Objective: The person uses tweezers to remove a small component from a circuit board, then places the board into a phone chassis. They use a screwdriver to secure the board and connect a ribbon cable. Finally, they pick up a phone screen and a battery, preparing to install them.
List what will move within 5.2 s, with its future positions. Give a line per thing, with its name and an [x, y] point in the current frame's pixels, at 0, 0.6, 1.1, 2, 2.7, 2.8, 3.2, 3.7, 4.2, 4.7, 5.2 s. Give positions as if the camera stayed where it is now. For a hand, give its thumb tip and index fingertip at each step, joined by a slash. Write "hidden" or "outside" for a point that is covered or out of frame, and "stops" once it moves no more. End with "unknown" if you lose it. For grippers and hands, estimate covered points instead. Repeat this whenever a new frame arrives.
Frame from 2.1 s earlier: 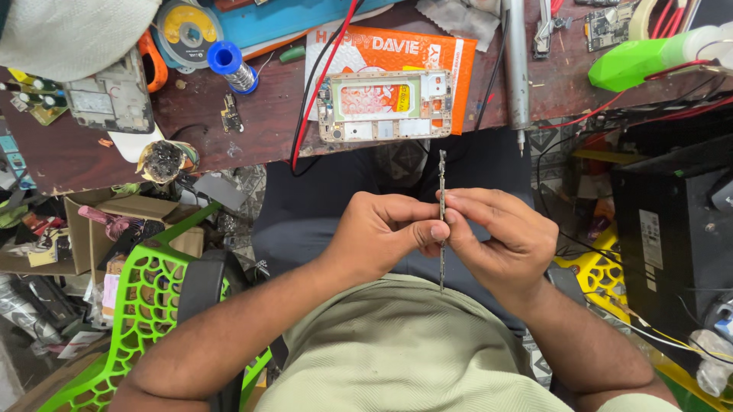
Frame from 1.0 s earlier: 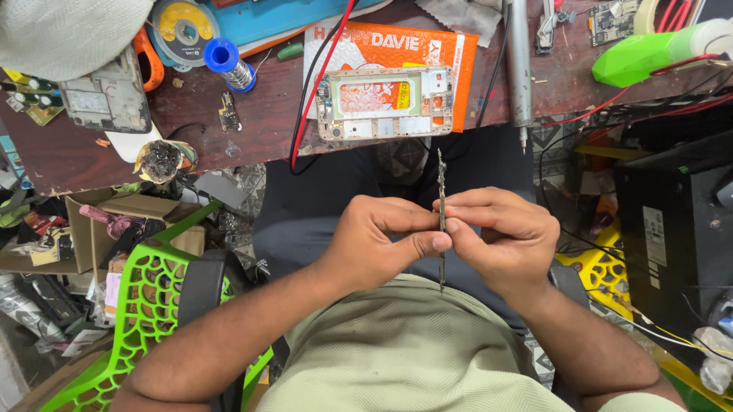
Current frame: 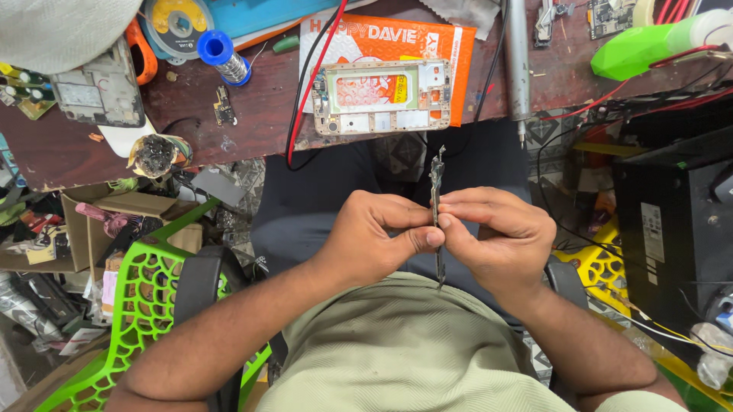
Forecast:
narrow blue phone circuit board: [436, 215] [460, 220] [449, 221] [447, 223] [442, 208] [433, 202] [421, 202] [417, 210] [428, 230] [432, 237] [432, 239]
curved metal tweezers: [546, 8] [546, 8] [546, 8] [546, 8] [546, 8] [546, 8] [517, 65] [562, 293] [513, 340] [493, 336] [492, 332]
left hand: [441, 238]/[441, 227] [455, 237]/[456, 234] [445, 232]/[452, 220] [448, 234]/[451, 227] [437, 224]/[450, 206] [431, 220]/[447, 200] [407, 221]/[436, 194] [403, 222]/[433, 194] [418, 245]/[442, 217] [422, 253]/[443, 228] [422, 256]/[442, 231]
right hand: [447, 216]/[449, 206] [473, 217]/[473, 209] [455, 225]/[460, 215] [453, 226]/[459, 220] [532, 109]/[543, 95] [538, 60]/[563, 33] [531, 65]/[553, 65] [583, 224]/[580, 207] [461, 263]/[462, 248] [447, 274]/[458, 264] [447, 270]/[456, 263]

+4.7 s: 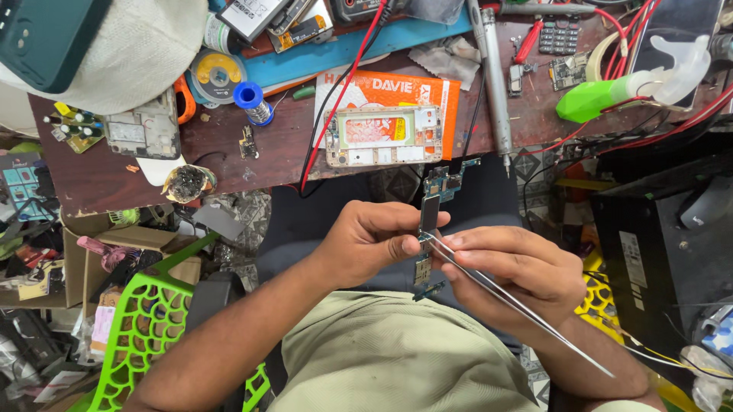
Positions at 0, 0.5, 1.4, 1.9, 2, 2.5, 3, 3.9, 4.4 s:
narrow blue phone circuit board: [427, 229] [427, 230] [432, 230] [438, 230] [437, 229] [439, 232] [438, 229] [440, 231] [446, 234]
curved metal tweezers: [518, 304] [516, 301] [523, 294] [541, 296] [541, 297] [540, 299] [538, 300] [542, 294] [567, 296]
left hand: [416, 245]/[439, 219] [416, 249]/[438, 224] [421, 248]/[442, 222] [427, 247]/[448, 223] [427, 245]/[448, 221] [428, 250]/[450, 227] [427, 248]/[450, 222] [429, 249]/[450, 225] [433, 249]/[456, 227]
right hand: [446, 266]/[459, 250] [446, 262]/[457, 250] [450, 259]/[465, 252] [462, 261]/[475, 255] [457, 262]/[475, 253] [463, 263]/[477, 257] [463, 259]/[484, 252] [461, 257]/[479, 253] [473, 258]/[488, 255]

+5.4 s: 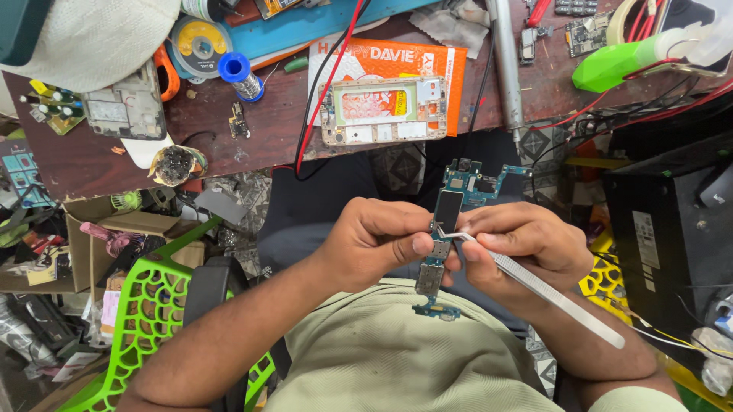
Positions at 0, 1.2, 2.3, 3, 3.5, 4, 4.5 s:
narrow blue phone circuit board: [443, 231] [441, 212] [439, 213] [439, 210] [443, 199] [445, 205] [449, 213]
curved metal tweezers: [538, 286] [513, 285] [514, 284] [548, 266] [499, 251] [495, 252] [497, 246]
left hand: [426, 246]/[448, 248] [427, 240]/[440, 203] [424, 241]/[434, 208] [424, 237]/[435, 200] [433, 235]/[438, 194] [436, 237]/[440, 198] [437, 236]/[446, 208]
right hand: [461, 244]/[482, 241] [449, 240]/[470, 242] [454, 245]/[489, 246] [499, 247]/[531, 211] [445, 212]/[457, 197] [445, 208]/[461, 204] [462, 201]/[478, 202]

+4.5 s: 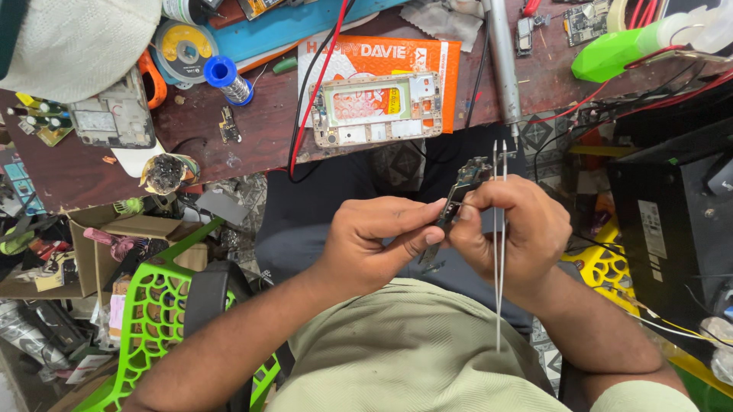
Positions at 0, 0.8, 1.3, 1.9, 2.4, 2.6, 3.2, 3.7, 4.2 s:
narrow blue phone circuit board: [448, 213] [439, 203] [405, 169] [401, 172] [402, 176] [395, 178] [391, 181] [392, 186] [408, 192]
curved metal tweezers: [499, 246] [486, 254] [517, 230] [498, 235] [477, 262] [473, 263] [465, 261] [473, 262] [470, 238]
left hand: [436, 238]/[444, 208] [421, 225]/[421, 203] [398, 194]/[391, 169] [393, 186]/[395, 158] [398, 192]/[397, 176] [400, 200]/[394, 178] [398, 205]/[390, 203] [393, 202]/[383, 203] [410, 215]/[399, 199]
right hand: [461, 200]/[478, 201] [459, 213]/[470, 208] [490, 196]/[500, 191] [469, 177]/[458, 167] [431, 222]/[441, 211] [426, 222]/[445, 217] [422, 224]/[460, 221] [431, 220]/[457, 212] [412, 218]/[443, 207]

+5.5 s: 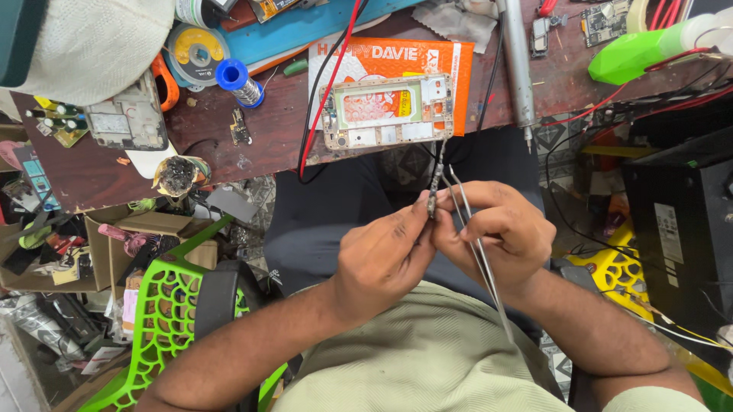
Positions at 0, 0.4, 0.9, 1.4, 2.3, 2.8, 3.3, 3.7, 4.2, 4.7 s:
narrow blue phone circuit board: [433, 199] [438, 198] [428, 200] [419, 179] [432, 203] [399, 150] [416, 148] [418, 151] [425, 164] [431, 196]
curved metal tweezers: [480, 254] [482, 241] [512, 229] [509, 216] [546, 218] [525, 210] [541, 207] [543, 236] [548, 203] [567, 203]
left hand: [431, 225]/[426, 191] [429, 221]/[427, 188] [420, 218]/[423, 180] [413, 195]/[410, 153] [423, 217]/[430, 176] [393, 161]/[396, 118] [399, 176]/[398, 116] [397, 177]/[392, 128] [397, 186]/[400, 138] [403, 208]/[439, 174]
right hand: [436, 211]/[471, 227] [444, 202]/[479, 224] [491, 167]/[518, 198] [467, 168]/[507, 189] [501, 151]/[539, 168] [470, 161]/[519, 173] [493, 150]/[539, 165] [506, 211]/[527, 200] [492, 170]/[529, 159] [511, 177]/[551, 173]

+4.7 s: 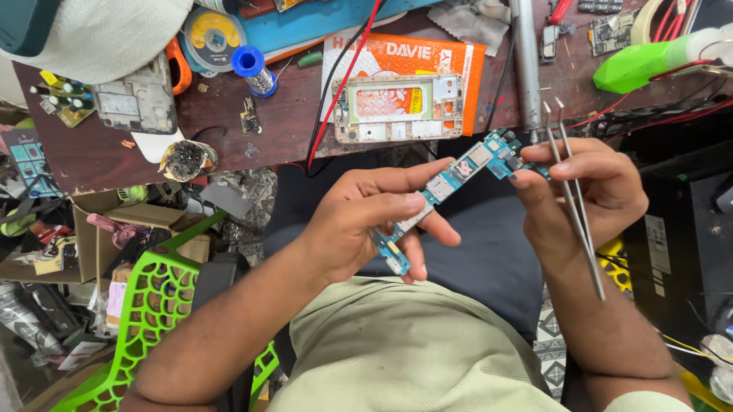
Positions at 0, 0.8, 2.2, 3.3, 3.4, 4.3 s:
narrow blue phone circuit board: [441, 189] [443, 193] [483, 278] [483, 319] stops
curved metal tweezers: [575, 200] [543, 175] [612, 222] [626, 262] stops
left hand: [414, 199]/[449, 168] [422, 216]/[449, 160] [457, 351]/[496, 231] [452, 387]/[505, 302] [452, 388]/[503, 304] [461, 383]/[507, 304]
right hand: [521, 173]/[559, 170] [490, 152]/[507, 143] [557, 223]/[591, 214] [576, 283]/[608, 251] [574, 282]/[606, 250] [579, 288]/[611, 255]

